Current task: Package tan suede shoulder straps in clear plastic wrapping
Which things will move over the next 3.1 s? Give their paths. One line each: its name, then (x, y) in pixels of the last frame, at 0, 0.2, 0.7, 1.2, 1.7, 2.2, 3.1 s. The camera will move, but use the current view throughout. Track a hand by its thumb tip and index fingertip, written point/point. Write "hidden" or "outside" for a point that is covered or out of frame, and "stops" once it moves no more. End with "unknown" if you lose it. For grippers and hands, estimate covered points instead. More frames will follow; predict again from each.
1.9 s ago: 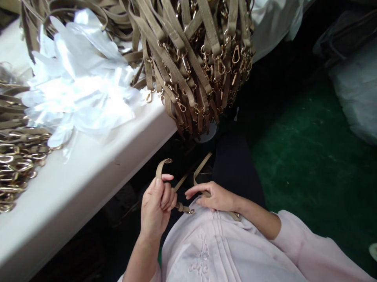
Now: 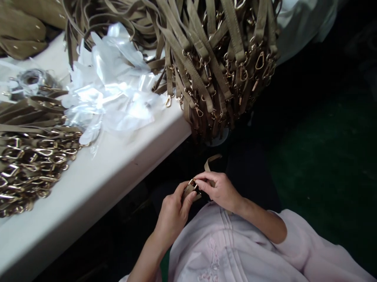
short tan suede strap with gold buckle: (188, 192) (189, 193) (192, 198) (214, 180) (213, 181) (180, 203) (179, 211)
long tan suede strap with gold clasp: (209, 161) (211, 159) (217, 162) (233, 156) (229, 157) (207, 170) (212, 171)
left hand: (195, 192)/(195, 184) (195, 195)/(197, 188) (196, 194)/(205, 182) (176, 196)/(182, 184) (173, 197)/(165, 184) (148, 212)/(142, 201) (197, 208)/(197, 196)
right hand: (196, 182)/(192, 181) (199, 180)/(195, 180) (204, 183)/(200, 187) (258, 162)/(255, 161) (262, 160)/(261, 157) (222, 187)/(220, 187) (198, 197)/(199, 204)

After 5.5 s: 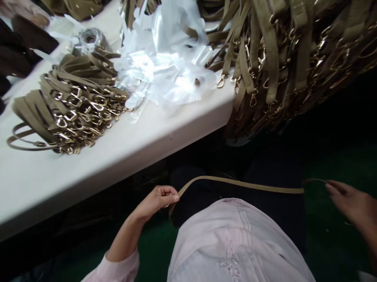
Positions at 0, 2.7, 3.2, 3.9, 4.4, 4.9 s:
short tan suede strap with gold buckle: (171, 210) hidden hidden (224, 214) (212, 205) (208, 208)
long tan suede strap with gold clasp: (242, 184) hidden hidden (254, 195) (257, 189) (244, 193)

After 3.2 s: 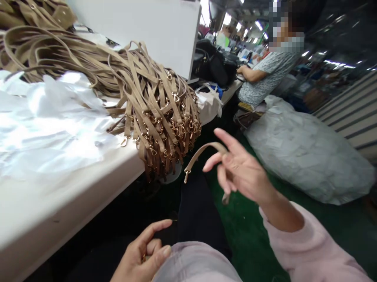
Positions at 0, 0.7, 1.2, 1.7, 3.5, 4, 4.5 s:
long tan suede strap with gold clasp: (215, 146) (175, 232) (178, 223) (169, 236) (189, 213) (191, 215) (173, 223)
left hand: (170, 244)/(171, 225) (143, 233)/(153, 235) (130, 254)/(137, 250) (90, 248)/(116, 234) unknown
right hand: (226, 154)/(217, 132) (191, 229)/(183, 223) (207, 208)/(202, 204) (207, 224)/(212, 239) (232, 178)/(230, 178) (238, 179)/(234, 180) (219, 191)/(220, 186)

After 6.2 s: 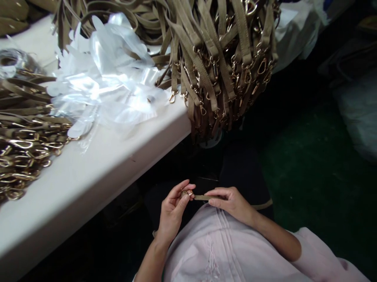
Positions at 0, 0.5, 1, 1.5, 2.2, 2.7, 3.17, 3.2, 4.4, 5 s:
short tan suede strap with gold buckle: (183, 197) (182, 194) (174, 226) (178, 226) (190, 217) (186, 212) (185, 211) (185, 211) (178, 232) (177, 233)
long tan suede strap with gold clasp: (262, 206) (263, 208) (255, 206) (261, 208) (253, 203) (226, 205) (220, 204) (220, 204) (256, 199) (256, 198)
left hand: (189, 194)/(187, 181) (186, 193)/(179, 177) (202, 197)/(206, 197) (198, 203)/(201, 201) (200, 212)/(203, 201) (191, 213)/(191, 210) (189, 212)/(190, 199) (190, 212)/(192, 199) (207, 201)/(209, 196) (211, 203)/(208, 198)
right hand: (208, 200)/(203, 196) (206, 196)/(200, 193) (203, 199)/(204, 187) (208, 192)/(202, 188) (208, 194)/(201, 191) (224, 186)/(214, 191) (224, 200)/(222, 206) (224, 200)/(222, 206) (216, 189)/(211, 193) (211, 198)/(208, 199)

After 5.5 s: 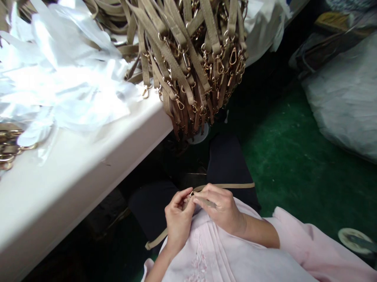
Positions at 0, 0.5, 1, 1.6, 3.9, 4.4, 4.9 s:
short tan suede strap with gold buckle: (164, 234) (163, 236) (180, 211) (184, 210) hidden hidden hidden
long tan suede strap with gold clasp: (231, 186) (223, 175) (208, 192) (205, 189) hidden hidden hidden
left hand: (196, 197)/(192, 190) (188, 191)/(191, 184) (187, 198)/(191, 198) (196, 214)/(197, 195) unknown
right hand: (197, 199)/(191, 198) (195, 201)/(186, 204) (205, 191)/(205, 193) (205, 184)/(208, 187) unknown

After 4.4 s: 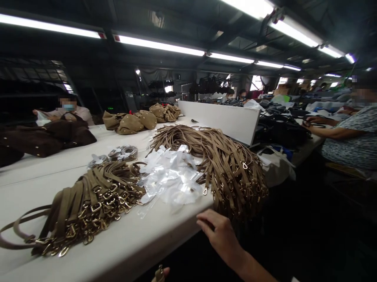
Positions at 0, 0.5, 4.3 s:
right hand: (196, 227)/(192, 227) (181, 198)/(179, 204) (163, 233)/(163, 215)

